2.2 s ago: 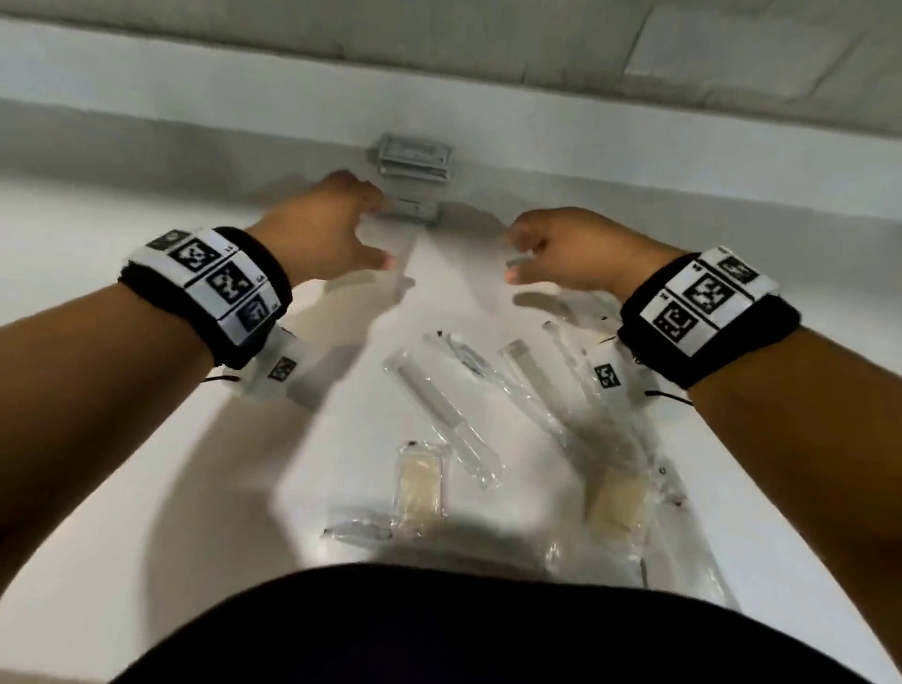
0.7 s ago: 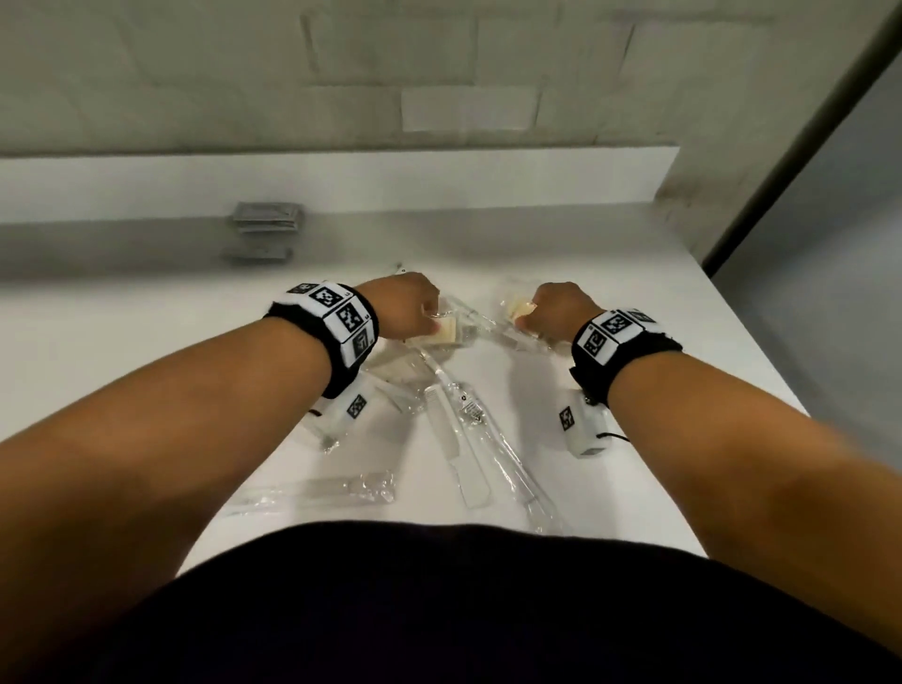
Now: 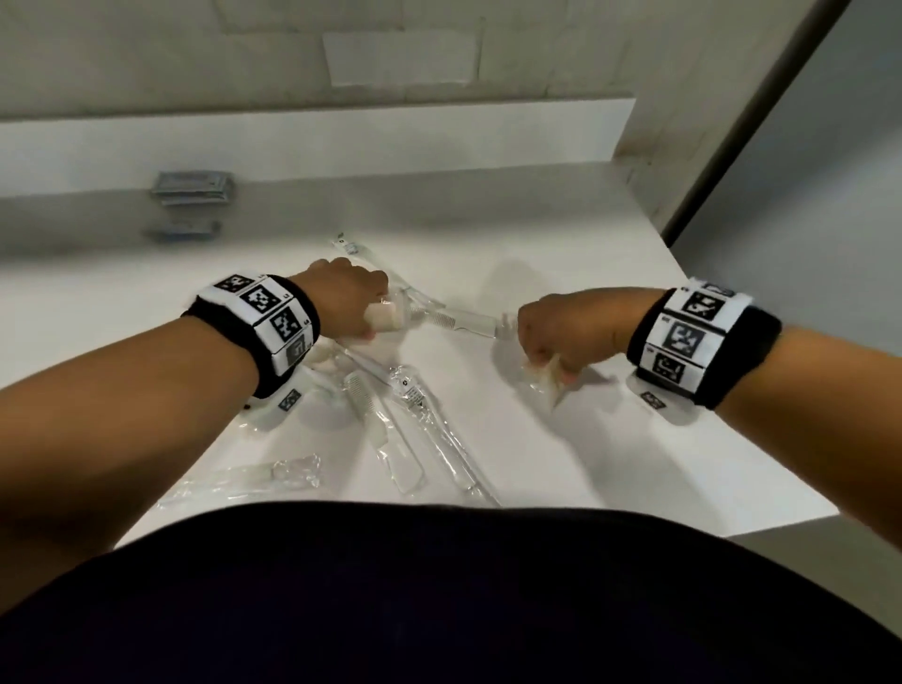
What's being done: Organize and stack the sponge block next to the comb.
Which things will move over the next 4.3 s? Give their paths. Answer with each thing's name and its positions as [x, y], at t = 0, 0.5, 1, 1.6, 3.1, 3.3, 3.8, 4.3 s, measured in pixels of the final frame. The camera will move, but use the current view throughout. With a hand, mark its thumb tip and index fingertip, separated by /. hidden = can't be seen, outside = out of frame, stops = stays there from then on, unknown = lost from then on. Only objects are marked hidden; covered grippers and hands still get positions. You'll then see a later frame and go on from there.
wrapped beige sponge block: [547, 378] [514, 314] [398, 275] [396, 307] [521, 403] stops
wrapped beige sponge block: [386, 316] [396, 276] [364, 287] [341, 273] [444, 280] [438, 270] [466, 386] [448, 374]
wrapped beige sponge block: hidden hidden hidden hidden [401, 300] [424, 314] [384, 300] [355, 329]
left hand: [374, 331]/[378, 294] [426, 288]/[428, 272] [430, 309]/[435, 294] [367, 300]/[361, 282] [445, 298]/[452, 293] [434, 273]/[450, 276] [407, 276]/[408, 276] [380, 309]/[379, 309]
right hand: [568, 378]/[543, 365] [509, 342]/[515, 315] [429, 271]/[413, 272] [398, 320]/[420, 331] [469, 296]/[472, 281] [472, 268]/[478, 270] [489, 292]/[491, 288] [461, 391]/[461, 370]

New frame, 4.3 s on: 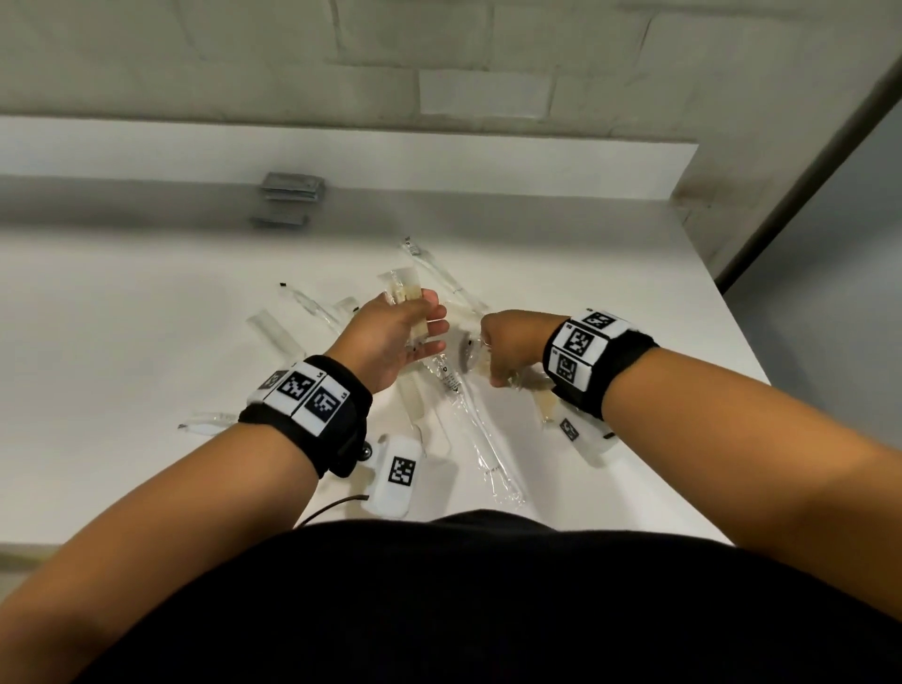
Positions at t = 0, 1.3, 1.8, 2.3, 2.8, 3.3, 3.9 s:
wrapped beige sponge block: [486, 364] [520, 291] [520, 311] [560, 394] [554, 401] stops
wrapped beige sponge block: [411, 310] [421, 259] [475, 285] [472, 329] [495, 302] [497, 277] [497, 274]
wrapped beige sponge block: hidden hidden hidden hidden [447, 294] [448, 288] [440, 272]
left hand: [435, 296]/[435, 297] [447, 266]/[450, 266] [499, 276]/[502, 285] [484, 313]/[496, 312] [474, 283]/[491, 291] [495, 302]/[496, 294] [485, 281]/[477, 273]
right hand: [496, 382]/[498, 364] [520, 242]/[528, 258] [520, 263]/[523, 276] [548, 375]/[550, 366] [494, 302]/[511, 295] [510, 300]/[518, 300] [514, 282]/[521, 287]

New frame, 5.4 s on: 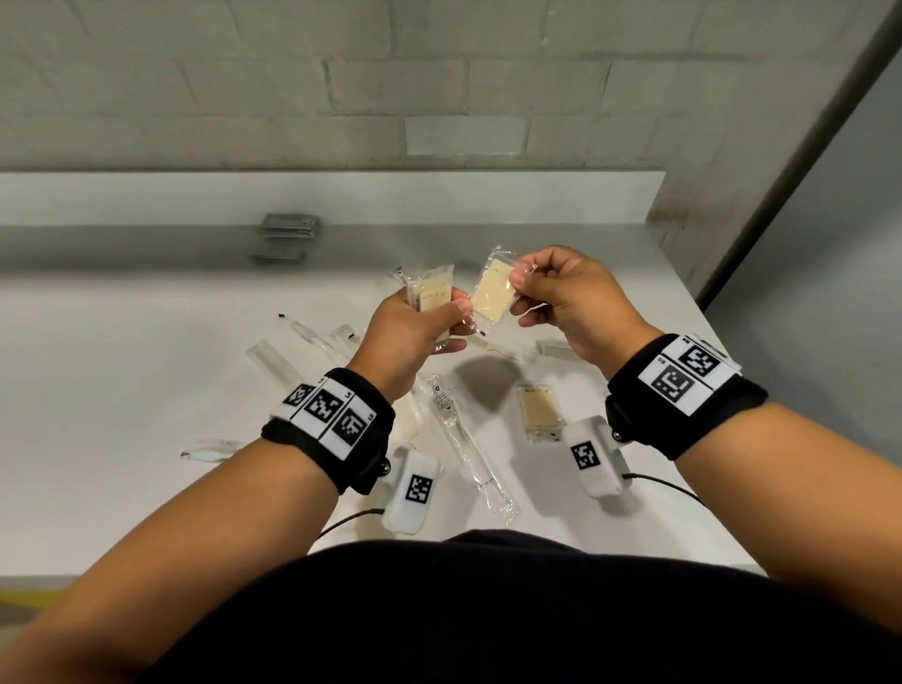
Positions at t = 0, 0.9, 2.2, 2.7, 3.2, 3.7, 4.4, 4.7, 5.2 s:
wrapped beige sponge block: [540, 422] [540, 422] [540, 422] [540, 422] [540, 422] [540, 422] [540, 422] [541, 424] [546, 398]
wrapped beige sponge block: [538, 415] [538, 415] hidden hidden hidden hidden hidden [539, 419] [543, 393]
wrapped beige sponge block: [493, 289] [473, 312] [534, 408] [538, 408] [538, 408] [538, 408] [537, 410] [537, 410] [542, 387]
wrapped beige sponge block: [434, 296] [435, 312] [457, 352] [482, 302] [484, 309] [474, 289] [536, 408] [533, 405] [536, 382]
left hand: [465, 302]/[465, 300] [474, 325]/[472, 310] [467, 357]/[473, 339] [449, 299]/[466, 302] [470, 303]/[464, 287] [459, 297]/[447, 295] [510, 392]/[508, 397] [527, 416]/[520, 425] [529, 409]/[513, 353]
right hand: [512, 281]/[515, 273] [482, 332]/[496, 331] [533, 386]/[533, 376] [500, 299]/[494, 292] [501, 300]/[508, 307] [492, 313]/[509, 304] [535, 375]/[535, 374] [538, 396]/[561, 413] [537, 407]/[542, 380]

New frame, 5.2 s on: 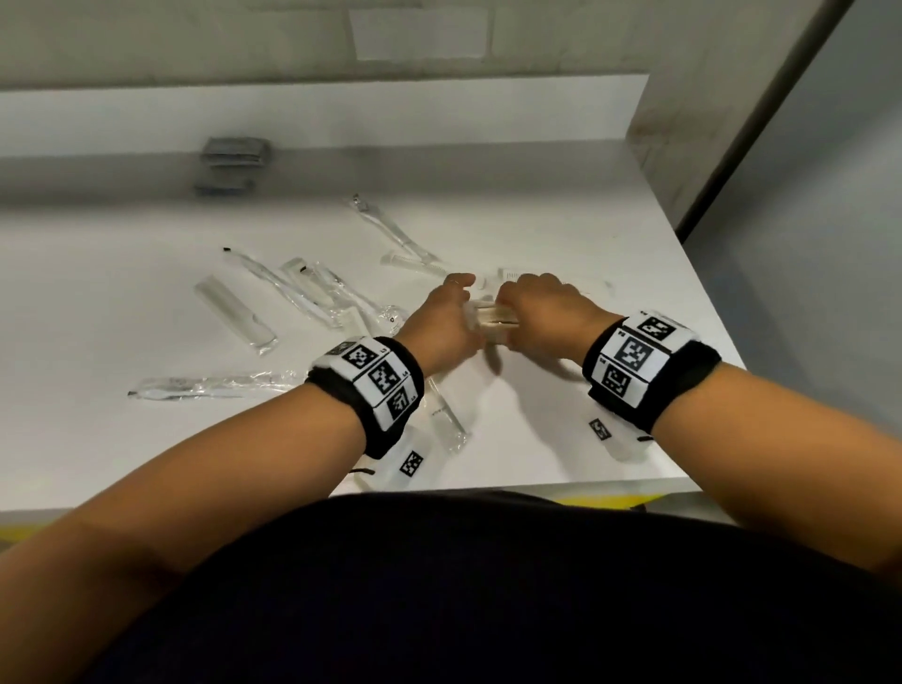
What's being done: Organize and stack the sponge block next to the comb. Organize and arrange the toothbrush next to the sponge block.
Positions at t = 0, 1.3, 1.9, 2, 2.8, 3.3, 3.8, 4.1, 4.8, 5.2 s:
wrapped beige sponge block: [493, 323] [511, 323] [507, 322] [503, 310] [333, 196] [314, 160] [325, 177] [302, 156] stops
wrapped beige sponge block: [493, 319] [503, 317] [501, 318] [498, 306] [343, 204] [322, 166] [330, 179] [306, 157] stops
wrapped beige sponge block: [493, 316] [503, 313] [501, 315] [497, 303] [343, 202] [322, 164] [329, 177] [306, 156] stops
wrapped beige sponge block: [493, 313] [510, 310] [506, 314] [502, 302] [331, 190] [313, 154] [324, 170] [301, 151] stops
wrapped beige sponge block: [493, 310] [503, 305] [501, 309] [497, 298] [340, 196] [321, 159] [328, 172] [304, 151] stops
wrapped white toothbrush: [279, 286] [279, 286] [279, 286] [279, 286] [279, 286] [279, 286] [279, 286] [279, 286] [279, 286] [296, 327]
wrapped white toothbrush: [355, 298] [355, 298] [355, 298] [355, 298] [355, 298] [355, 298] [355, 298] [355, 298] [346, 312] [323, 277]
wrapped white toothbrush: [393, 234] [393, 234] [393, 234] [393, 234] [393, 234] [393, 234] [393, 234] [393, 234] [333, 253] [350, 301]
left hand: [484, 338]/[470, 281] [507, 335]/[496, 268] [510, 334]/[499, 281] [507, 320]/[486, 263] [325, 179]/[325, 191] unknown
right hand: [493, 336]/[501, 309] [520, 336]/[523, 264] [522, 331]/[514, 310] [514, 320]/[515, 302] [327, 184]/[326, 180] [303, 147]/[303, 140] [311, 143]/[319, 148] [348, 146]/[358, 156] [348, 254]/[346, 243] [351, 341]/[393, 326]

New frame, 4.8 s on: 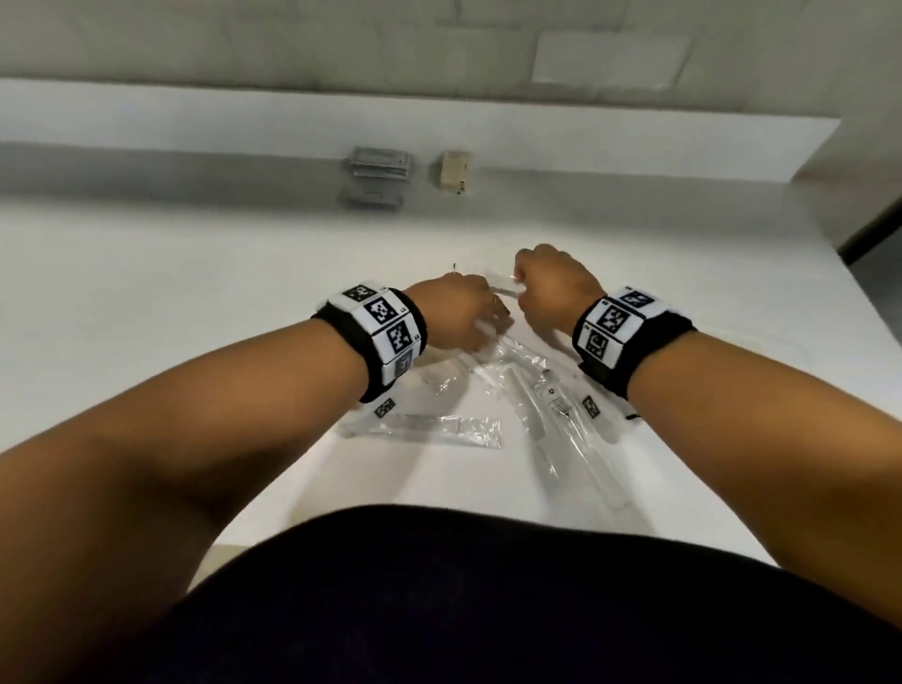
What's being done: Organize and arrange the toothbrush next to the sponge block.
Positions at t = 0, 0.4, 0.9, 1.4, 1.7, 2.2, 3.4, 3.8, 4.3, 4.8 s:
wrapped white toothbrush: [479, 369] [459, 363] [467, 351] [427, 250] [436, 222] [537, 225] [524, 241] [512, 237] [520, 220] [508, 201]
wrapped white toothbrush: [510, 350] [502, 313] [484, 332] [442, 233] [445, 213] [568, 225] [604, 180] [587, 215] [570, 200] [532, 201]
wrapped white toothbrush: [505, 286] [549, 349] [535, 380] [550, 319] [559, 282] [616, 213] [601, 184] stops
wrapped white toothbrush: [578, 437] [578, 437] [552, 389] [552, 340] [551, 310] [624, 234] hidden hidden hidden [603, 164]
wrapped white toothbrush: [427, 429] [427, 429] [427, 429] [409, 431] [564, 316] [648, 218] hidden [659, 206] stops
left hand: [483, 338]/[500, 327] [449, 296]/[460, 292] [437, 341]/[432, 324] [412, 283]/[392, 282] [436, 259]/[419, 258] [544, 190]/[526, 226] [529, 237]/[517, 226] [500, 251]/[505, 244] [522, 246]/[517, 222] [523, 237]/[509, 209]
right hand: [529, 292]/[522, 278] [562, 396]/[600, 383] [581, 409]/[561, 395] [416, 430]/[420, 408] [578, 324]/[585, 310] [629, 189]/[650, 196] [589, 146]/[595, 156] [575, 247]/[596, 254] [587, 226]/[586, 220] [530, 219]/[540, 224]

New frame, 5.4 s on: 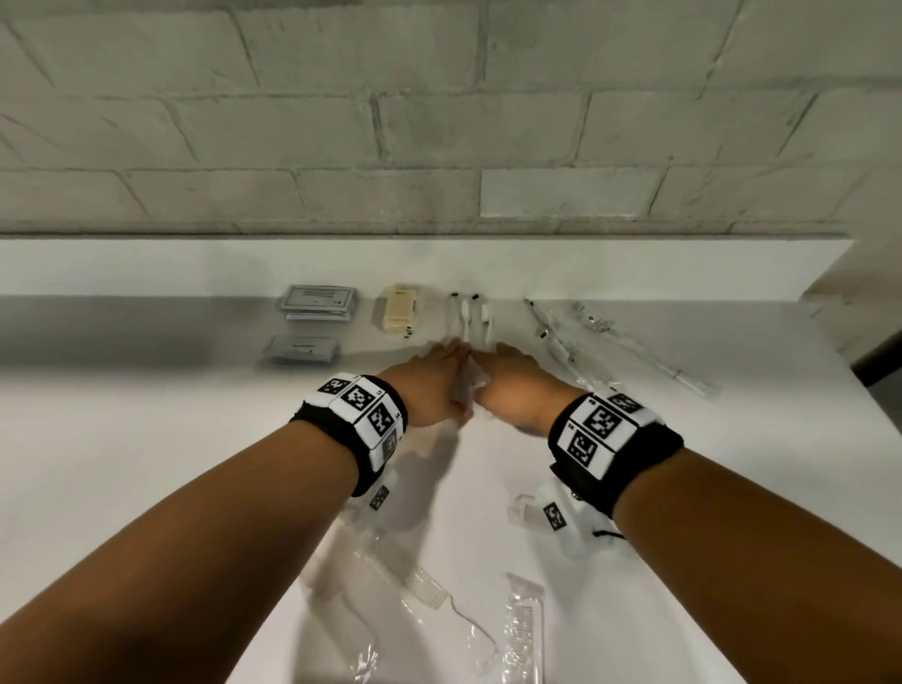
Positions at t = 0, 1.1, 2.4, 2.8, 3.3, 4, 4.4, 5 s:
wrapped white toothbrush: [567, 355] [519, 362] [507, 349] stops
wrapped white toothbrush: [561, 341] [561, 341] [537, 355] [530, 354] stops
wrapped white toothbrush: [645, 351] [645, 351] [645, 351] [620, 337] [557, 358] [541, 353] [545, 349] [552, 349]
left hand: [471, 413]/[467, 345] [497, 420]/[491, 348] [514, 419]/[512, 351] [516, 421]/[512, 352] [541, 426]/[542, 360] [524, 409]/[502, 338] [526, 411]/[499, 340] [518, 415]/[502, 344]
right hand: [471, 385]/[467, 359] [504, 391]/[527, 373] [545, 365]/[538, 361] [631, 350]/[630, 331] [607, 364]/[596, 364] [533, 374]/[528, 326] [527, 389]/[512, 348] [525, 395]/[514, 359]

